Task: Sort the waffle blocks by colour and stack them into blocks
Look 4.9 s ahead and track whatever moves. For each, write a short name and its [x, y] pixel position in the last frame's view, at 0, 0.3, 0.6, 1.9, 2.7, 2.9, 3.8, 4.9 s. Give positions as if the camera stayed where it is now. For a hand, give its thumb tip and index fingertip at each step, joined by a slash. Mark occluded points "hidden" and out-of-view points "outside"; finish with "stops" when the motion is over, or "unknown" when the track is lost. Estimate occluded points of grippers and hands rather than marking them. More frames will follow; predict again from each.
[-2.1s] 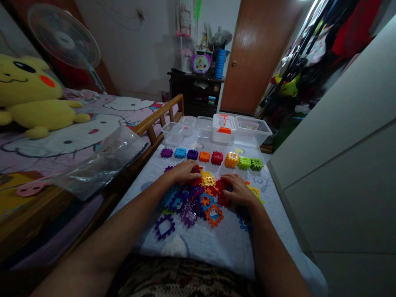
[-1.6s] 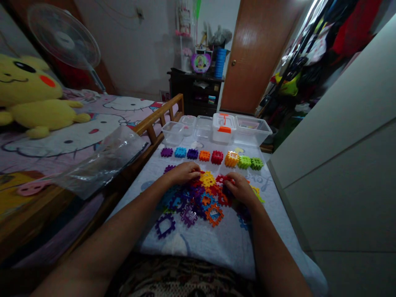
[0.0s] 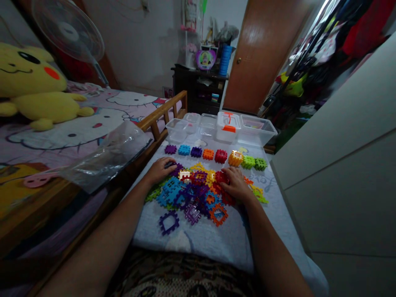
red waffle block: [221, 177] [220, 176] [220, 176] [224, 154] stops
right hand: [221, 182]/[220, 172] [220, 183]/[220, 172] [220, 182]/[219, 171] [224, 160]/[224, 150] [221, 157]/[220, 148] [221, 158]/[222, 145] [210, 180]/[204, 180] [233, 174]/[231, 172]

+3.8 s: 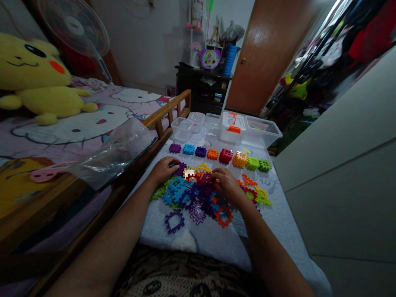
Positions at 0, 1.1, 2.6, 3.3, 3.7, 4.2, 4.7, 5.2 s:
purple waffle frame: hidden [233, 177] [219, 177] [227, 182] [228, 183] [229, 183] [230, 183] [224, 183]
purple waffle block: [180, 167] [180, 167] [178, 168] [178, 167] [179, 168] [180, 168] [209, 176] [212, 178]
left hand: [180, 166]/[180, 164] [181, 169]/[180, 166] [179, 174]/[183, 168] [179, 169]/[179, 166] [178, 174]/[180, 170] [176, 175]/[184, 167] [206, 181]/[215, 172] [208, 185]/[218, 176]
right hand: [215, 181]/[209, 180] [238, 175]/[236, 173] [221, 183]/[221, 180] [222, 182]/[220, 181] [223, 182]/[221, 181] [223, 182]/[222, 182] [224, 182]/[222, 181] [226, 187]/[218, 179]

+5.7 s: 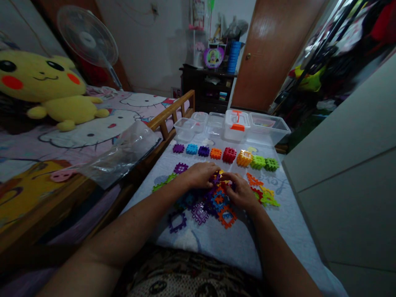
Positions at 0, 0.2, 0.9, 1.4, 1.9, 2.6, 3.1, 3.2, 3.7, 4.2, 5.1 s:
purple waffle frame: [226, 181] [226, 181] [235, 180] [234, 180] [235, 180] [235, 179] hidden hidden hidden hidden hidden
purple waffle block: [215, 177] [215, 177] [178, 147] stops
yellow waffle frame: hidden hidden [220, 177] [220, 177] [220, 177] [220, 177] [220, 177] [220, 177] [220, 177] [230, 176] [229, 184]
solid yellow waffle block: hidden hidden hidden hidden hidden hidden hidden hidden [194, 171] [209, 187] [208, 188]
left hand: [212, 184]/[219, 175] [212, 183]/[218, 175] [176, 154]/[180, 144] [176, 151]/[183, 145] [176, 154]/[185, 142] [190, 176]/[195, 170] [194, 172]/[198, 166] [194, 173]/[198, 166] [193, 171]/[197, 171] [205, 191]/[209, 182] [187, 168]/[185, 161]
right hand: [228, 186]/[220, 177] [227, 186]/[220, 177] [232, 182]/[228, 175] [232, 183]/[228, 176] [232, 182]/[229, 176] [233, 183]/[230, 177] [225, 185]/[224, 180] [225, 185]/[224, 179] [225, 184]/[224, 185] [236, 176]/[233, 169] [229, 187]/[229, 176]

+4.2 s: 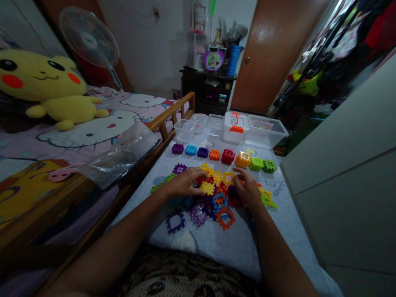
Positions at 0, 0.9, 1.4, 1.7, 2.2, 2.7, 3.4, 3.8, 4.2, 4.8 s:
yellow waffle frame: [228, 177] [228, 185] [228, 185] [217, 185] [208, 187] [207, 187] [249, 153] stops
solid yellow waffle block: [207, 188] [207, 189] [207, 189] [207, 189] [206, 188] [206, 189] [249, 156] stops
left hand: [204, 192]/[207, 183] [186, 169]/[184, 162] [183, 164]/[182, 159] [182, 165]/[182, 161] stops
right hand: [235, 177]/[231, 170] [227, 189]/[227, 177] [226, 189]/[226, 180] [217, 191]/[215, 177] [206, 196]/[204, 180] [208, 195]/[203, 178] [246, 160]/[248, 146] stops

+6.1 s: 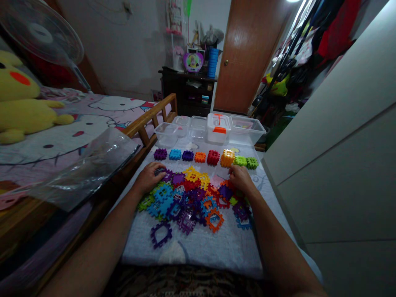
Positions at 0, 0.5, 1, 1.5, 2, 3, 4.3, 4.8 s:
lime green waffle block: [240, 193] [240, 193] [240, 193] [240, 190] [239, 196] [247, 183] [243, 157] [241, 159]
right hand: [233, 175]/[228, 174] [235, 175]/[231, 174] [247, 190]/[244, 185] [246, 195]/[244, 190] [245, 191]/[242, 189] [246, 180]/[246, 182] [244, 164]/[242, 154] [243, 165]/[240, 156]

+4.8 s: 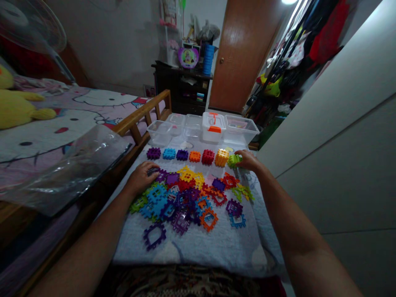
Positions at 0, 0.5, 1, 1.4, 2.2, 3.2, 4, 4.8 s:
solid indigo waffle block: [218, 185] [218, 185] [218, 185] [217, 184] [218, 184] [185, 157] [181, 153] [180, 154]
left hand: [160, 173]/[159, 170] [160, 172]/[159, 170] [159, 172]/[159, 170] [160, 172]/[159, 170] [159, 172]/[159, 170] [158, 172]/[159, 170] [158, 172]/[159, 169] [150, 179]/[156, 170]
right hand: [237, 164]/[234, 155] [241, 164]/[241, 153] [222, 184]/[218, 181] [220, 193]/[216, 185] [224, 183]/[221, 179] [189, 163]/[186, 152] [184, 158]/[182, 147] [207, 185]/[208, 185]

